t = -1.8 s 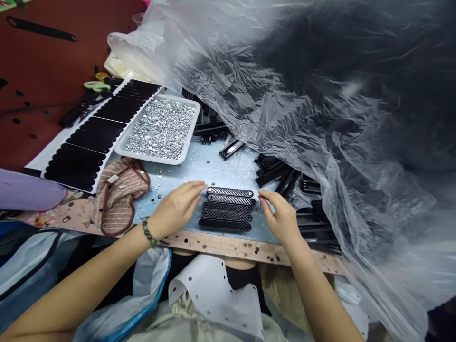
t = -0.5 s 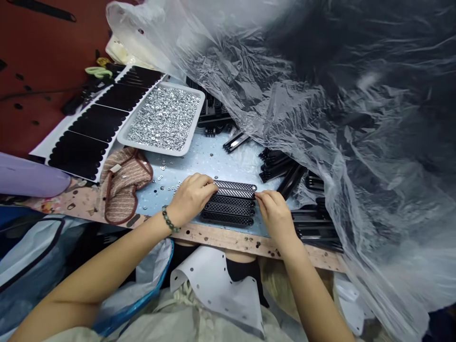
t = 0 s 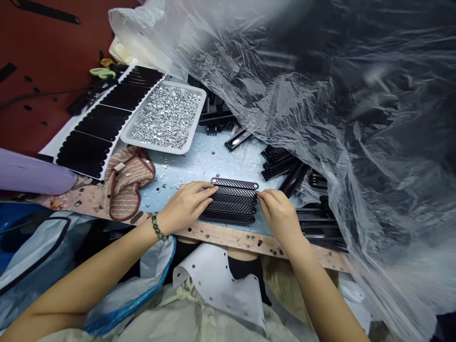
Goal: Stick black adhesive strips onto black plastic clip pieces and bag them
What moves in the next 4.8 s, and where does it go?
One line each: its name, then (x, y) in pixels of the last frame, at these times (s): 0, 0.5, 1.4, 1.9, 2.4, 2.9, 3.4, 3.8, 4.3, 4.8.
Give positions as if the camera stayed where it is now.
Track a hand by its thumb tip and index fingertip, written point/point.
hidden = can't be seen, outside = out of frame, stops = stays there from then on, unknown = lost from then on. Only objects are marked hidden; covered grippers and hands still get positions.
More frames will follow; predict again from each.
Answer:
left hand: (209, 199)/(219, 188) (212, 192)/(217, 190) (213, 195)/(221, 191) (210, 205)/(217, 191) (163, 184)/(171, 177) (179, 190)/(179, 186) (205, 200)/(211, 194) (203, 208)/(212, 199) (203, 213)/(211, 200) (206, 215)/(212, 200)
right hand: (261, 198)/(255, 196) (262, 202)/(255, 196) (259, 203)/(252, 198) (259, 203)/(253, 197) (266, 198)/(263, 192) (271, 196)/(268, 192) (264, 198)/(262, 199) (261, 204)/(258, 207) (259, 209)/(254, 203) (258, 212)/(252, 204)

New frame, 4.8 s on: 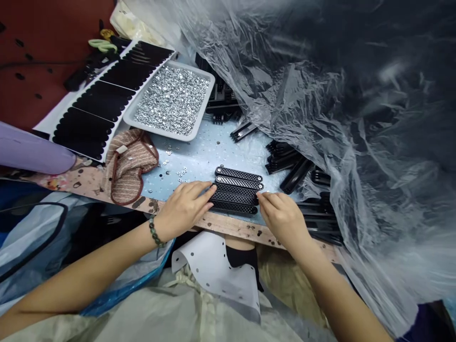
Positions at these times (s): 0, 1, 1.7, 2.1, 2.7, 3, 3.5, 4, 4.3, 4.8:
left hand: (210, 203)/(217, 189) (213, 209)/(216, 191) (213, 209)/(216, 190) (214, 209)/(216, 191) (182, 193)/(185, 189) (187, 193)/(192, 191) (197, 191)/(197, 192) (194, 213)/(196, 210) (200, 213)/(199, 214) (210, 197)/(213, 197)
right hand: (262, 204)/(255, 196) (261, 195)/(257, 200) (260, 203)/(254, 195) (259, 198)/(255, 196) (280, 202)/(273, 198) (273, 199)/(269, 199) (260, 209)/(255, 207) stops

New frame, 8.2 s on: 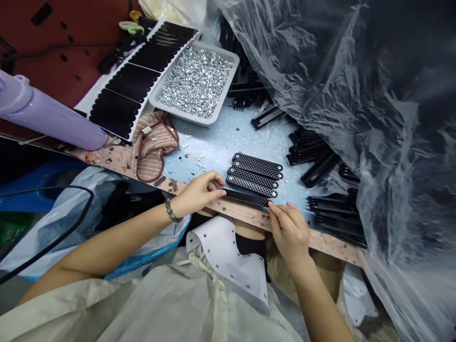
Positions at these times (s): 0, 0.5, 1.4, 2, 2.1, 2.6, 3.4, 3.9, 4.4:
white backing sheet: (229, 260) (229, 260) (229, 260) (229, 260) (229, 260) (239, 221) (223, 236) (220, 247) (220, 247)
black adhesive strip: hidden hidden hidden hidden hidden (259, 214) (277, 196) (229, 189) (239, 189)
left hand: (226, 192)/(225, 187) (230, 189)/(231, 188) (224, 189)/(224, 180) (246, 205)/(265, 161) (245, 221)/(265, 178) (235, 221)/(236, 217) (221, 235)/(220, 231) (222, 194)/(229, 185) (228, 188)/(227, 188)
right hand: (272, 212)/(267, 205) (275, 209)/(270, 208) (275, 211)/(272, 204) (270, 211)/(300, 171) (281, 255)/(282, 206) (256, 220)/(259, 203) (277, 200)/(278, 188) (237, 197)/(229, 192) (245, 197)/(249, 187)

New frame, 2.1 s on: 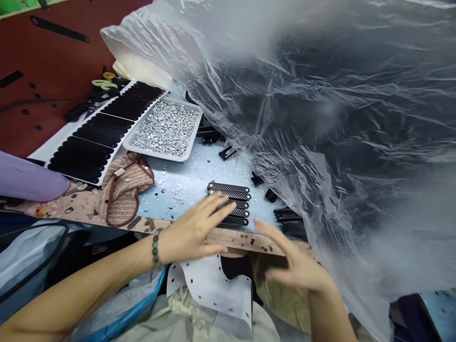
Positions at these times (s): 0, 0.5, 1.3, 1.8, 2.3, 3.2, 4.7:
white backing sheet: (211, 293) (220, 248) (207, 270) (204, 282) (204, 282) (204, 282) (222, 242)
black adhesive strip: hidden (234, 238) (246, 218) (207, 218) (215, 217) (221, 216) (217, 218)
left hand: (224, 247)/(235, 204) (215, 250)/(216, 245) (204, 269)/(203, 265) (201, 224)/(207, 214) (206, 217)/(205, 217) (206, 219)/(205, 218) (215, 249)/(215, 249)
right hand: (260, 273)/(253, 226) (234, 244)/(234, 226) (248, 221)/(247, 211) (215, 224)/(208, 222) (222, 223)/(224, 213) (239, 213)/(242, 217) (237, 240)/(236, 230)

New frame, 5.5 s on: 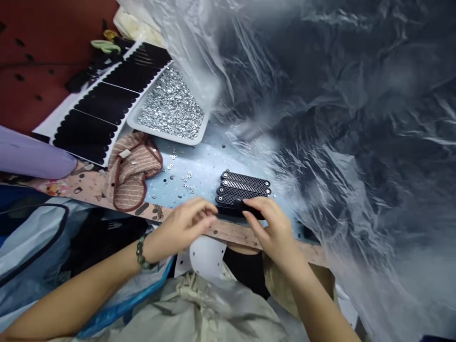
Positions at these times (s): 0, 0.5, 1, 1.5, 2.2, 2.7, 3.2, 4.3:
white backing sheet: (205, 258) (205, 258) (205, 258) (205, 258) (205, 258) (205, 258) (210, 268) (239, 229)
black adhesive strip: (241, 204) (223, 199) (228, 201) (229, 201) (236, 204) stops
left hand: (216, 222)/(218, 216) (218, 199)/(219, 197) (220, 198)/(226, 195) (223, 200)/(227, 198) (223, 202)/(225, 201) (221, 202)/(224, 201) (224, 201)/(224, 193) (234, 249)/(237, 253)
right hand: (250, 214)/(244, 205) (231, 204)/(224, 198) (237, 208)/(231, 199) (235, 206)/(234, 197) (255, 208)/(257, 209) (252, 207)/(259, 208) (245, 292)/(233, 287) (245, 254)/(235, 242)

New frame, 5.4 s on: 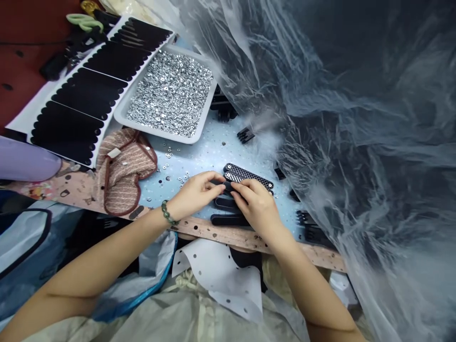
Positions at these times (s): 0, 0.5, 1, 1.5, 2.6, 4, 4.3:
white backing sheet: (218, 276) (218, 276) (218, 276) (218, 276) (241, 227) (242, 239) (263, 273)
black adhesive strip: (229, 187) (239, 194) (241, 194) (246, 197) stops
left hand: (225, 188)/(226, 184) (228, 188)/(233, 187) (231, 192)/(230, 191) (239, 226)/(241, 184) (241, 233)/(234, 245) (243, 248)/(238, 247) (257, 282)/(267, 273)
right hand: (235, 192)/(230, 185) (258, 197)/(256, 195) (257, 194)/(261, 191) (262, 179)/(254, 169) (244, 261)/(247, 253) (239, 293)/(239, 305) outside/(331, 317)

